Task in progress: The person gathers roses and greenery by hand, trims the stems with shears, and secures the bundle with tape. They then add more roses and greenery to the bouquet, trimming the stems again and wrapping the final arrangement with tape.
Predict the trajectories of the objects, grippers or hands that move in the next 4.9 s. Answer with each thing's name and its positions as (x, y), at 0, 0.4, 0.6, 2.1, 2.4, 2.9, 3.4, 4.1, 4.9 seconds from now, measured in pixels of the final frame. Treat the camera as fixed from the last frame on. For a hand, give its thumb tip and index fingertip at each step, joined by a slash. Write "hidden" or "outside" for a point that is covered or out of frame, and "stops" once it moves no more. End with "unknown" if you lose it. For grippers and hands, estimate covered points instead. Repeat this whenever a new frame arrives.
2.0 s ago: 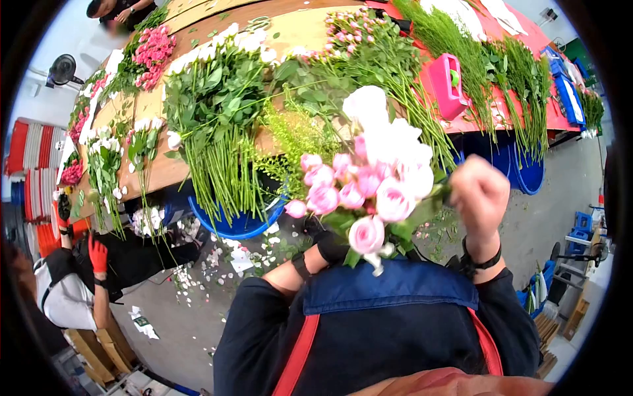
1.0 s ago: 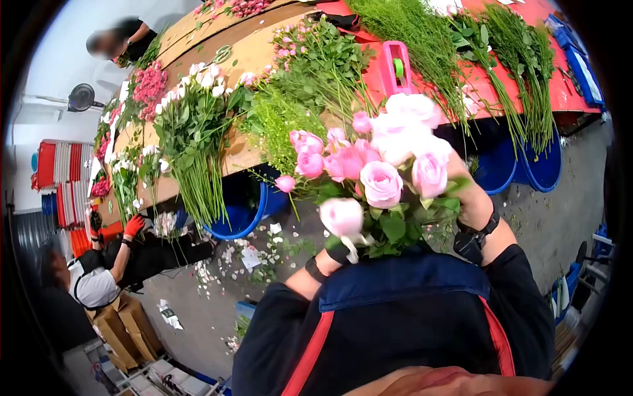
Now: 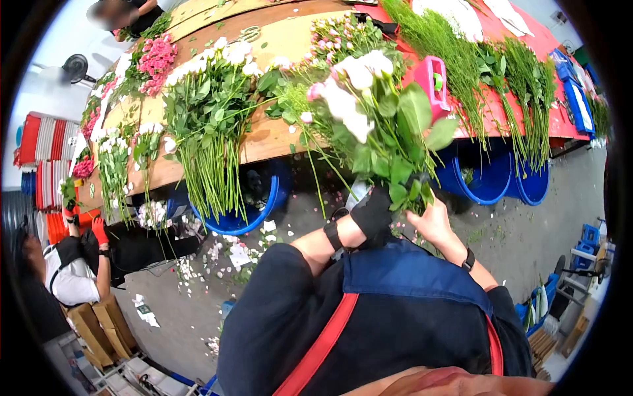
pink and white rose bouquet: (381, 129) (395, 110) (396, 104) (439, 98) (473, 125) (466, 172) (454, 145) (514, 156) (524, 72)
left hand: (404, 194)/(411, 183) (407, 187)/(406, 173) (421, 181)/(436, 159) (444, 123)/(436, 111) (455, 144)/(440, 136) (465, 176)/(451, 170) (471, 185)/(469, 179) (491, 178)/(498, 170) (474, 163)/(476, 151)
right hand: (408, 214)/(419, 187) (424, 178)/(423, 166) (433, 171)/(432, 162) (458, 130)/(455, 137) (490, 135)/(479, 134) (452, 172)/(448, 166) (474, 197)/(480, 177) (513, 198)/(519, 194) (512, 96)/(515, 89)

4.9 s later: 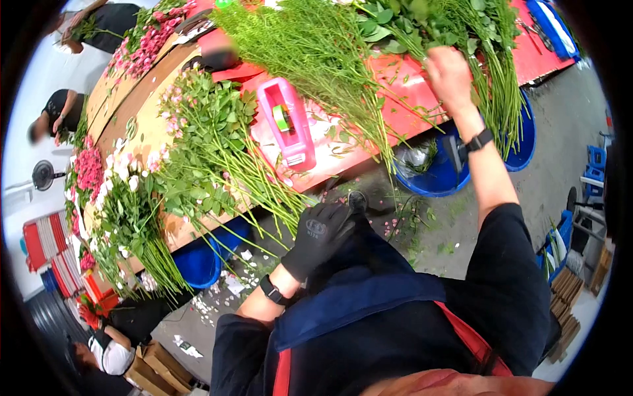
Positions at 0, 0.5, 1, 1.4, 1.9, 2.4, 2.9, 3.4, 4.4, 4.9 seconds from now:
pink and white rose bouquet: (427, 25) (408, 47) (408, 47) (408, 47) hidden hidden hidden hidden hidden hidden
bouquet of white roses, pink spray roses and greenery: hidden (325, 87) (285, 106) (232, 182) (177, 268) (173, 276) (142, 260) (151, 265) (138, 274) (137, 274)
left hand: (351, 227)/(350, 210) (355, 136)/(357, 134) (284, 157)/(295, 143) (269, 193)/(280, 177) (197, 274)/(198, 256) (188, 281)/(193, 273) (159, 274)/(162, 267) (162, 281)/(164, 276) (150, 297)/(150, 287) (145, 290)/(147, 277)
right hand: (431, 65)/(434, 52) (364, 144)/(368, 137) (363, 210)/(357, 205) (349, 231)/(351, 225) (252, 174)/(257, 161) (223, 178)/(229, 164) (177, 290)/(172, 283) (180, 284)/(180, 277) (172, 303)/(167, 289) (164, 303)/(166, 297)

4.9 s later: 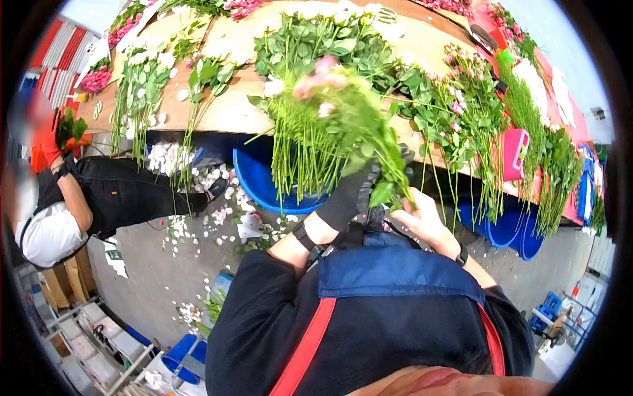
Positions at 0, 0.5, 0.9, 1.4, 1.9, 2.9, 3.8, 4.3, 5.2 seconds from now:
bouquet of white roses, pink spray roses and greenery: (356, 134) (278, 143) (262, 158) (264, 156) (249, 164) (221, 175) (209, 193) (196, 203) (210, 206)
left hand: (378, 167)/(387, 153) (270, 155)/(306, 138) (282, 165)/(298, 144) (292, 149)/(304, 142) (285, 173)/(295, 161) (267, 191)/(267, 171) (235, 190)/(247, 174) (222, 198)/(228, 182) (231, 198)/(236, 187)
right hand: (396, 205)/(400, 198) (335, 189)/(345, 194) (321, 203)/(333, 204) (383, 120)/(383, 115) (331, 100)/(329, 106) (279, 197)/(278, 188) (290, 175)/(288, 167) (288, 178)/(285, 164) (276, 168)/(279, 148)

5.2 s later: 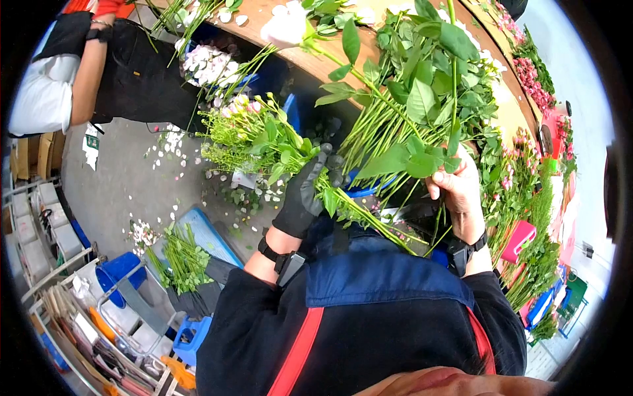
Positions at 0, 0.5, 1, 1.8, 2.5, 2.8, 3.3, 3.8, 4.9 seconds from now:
bouquet of white roses, pink spray roses and greenery: (282, 150) (294, 147) (282, 155) (286, 153) (292, 138) (307, 119) (309, 121) (295, 148) (341, 123)
left hand: (317, 156)/(328, 146) (322, 168)/(333, 154) (321, 179)/(332, 162) (322, 160)/(334, 153) (332, 148)/(347, 141) (351, 150)/(368, 141) (347, 177)/(353, 156) (331, 166)/(346, 160) (363, 160)/(379, 161)
right hand: (435, 171)/(434, 150) (428, 183)/(430, 179) (413, 191)/(408, 181) (446, 151)/(441, 148) (456, 134)/(442, 125) (388, 163)/(383, 153) (373, 186)/(376, 176) (397, 132)/(398, 134) (414, 193)/(418, 181)

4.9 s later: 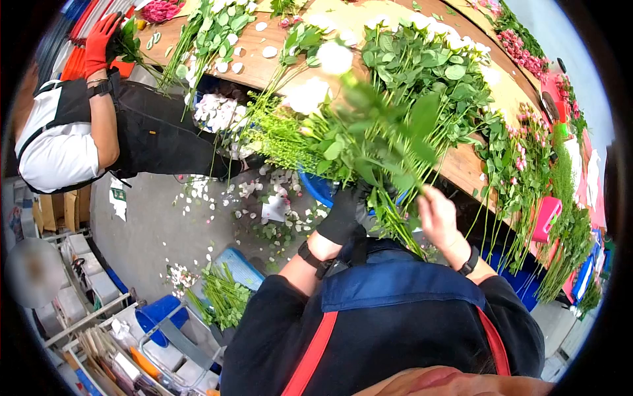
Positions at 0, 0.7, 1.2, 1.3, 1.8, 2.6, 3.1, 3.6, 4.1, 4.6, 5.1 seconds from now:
bouquet of white roses, pink spray roses and greenery: (341, 148) (354, 157) (362, 158) (360, 154) (422, 155) (509, 223) (519, 220) (528, 242) (524, 214) (506, 261) (502, 264)
left hand: (367, 178)/(383, 175) (387, 173)/(396, 192) (392, 176)/(398, 196) (394, 175)/(401, 194) (449, 208)/(449, 197) (529, 262)/(532, 257) (546, 253)/(544, 243) (551, 274)/(551, 263) (546, 245)/(548, 238) (548, 283)/(539, 277) (529, 296)/(526, 282)
right hand: (421, 198)/(421, 186) (444, 177)/(442, 185) (466, 142)/(466, 139) (483, 149)/(484, 144) (452, 245)/(456, 230) (527, 279)/(530, 267) (561, 248)/(558, 247) (554, 254)/(561, 248) (550, 254)/(546, 257) (533, 282)/(539, 271) (529, 286)/(529, 282)

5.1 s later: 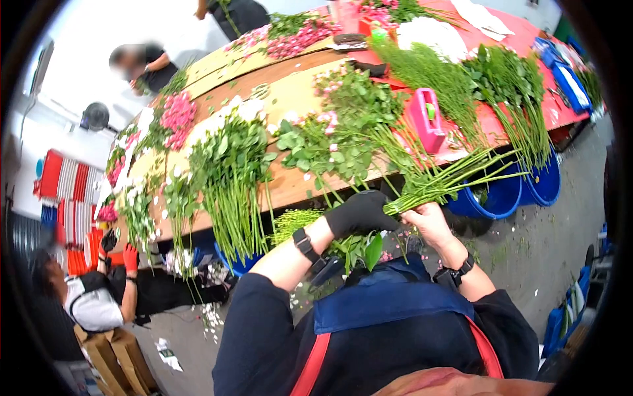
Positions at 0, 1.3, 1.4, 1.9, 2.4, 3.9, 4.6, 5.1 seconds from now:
bouquet of white roses, pink spray roses and greenery: (366, 223) (492, 91) (492, 91) (492, 91) (492, 91) hidden hidden hidden
bunch of feathery green filler stems: hidden (459, 102) (459, 101) (474, 91) (460, 107) (387, 152) (402, 147) (415, 141)
left hand: (397, 228)/(390, 216) (485, 163)/(485, 151) (485, 163)/(484, 152) (491, 128)/(473, 116) (482, 168)/(479, 158) (413, 156)/(415, 150) (427, 148)/(432, 145) (450, 150)/(450, 146)
right hand: (403, 213)/(398, 211) (486, 122)/(487, 124) (479, 122)/(481, 125) (502, 157)/(499, 153) (486, 159)/(485, 158) (465, 203)/(461, 203) (497, 117)/(496, 115) (468, 187)/(465, 187)

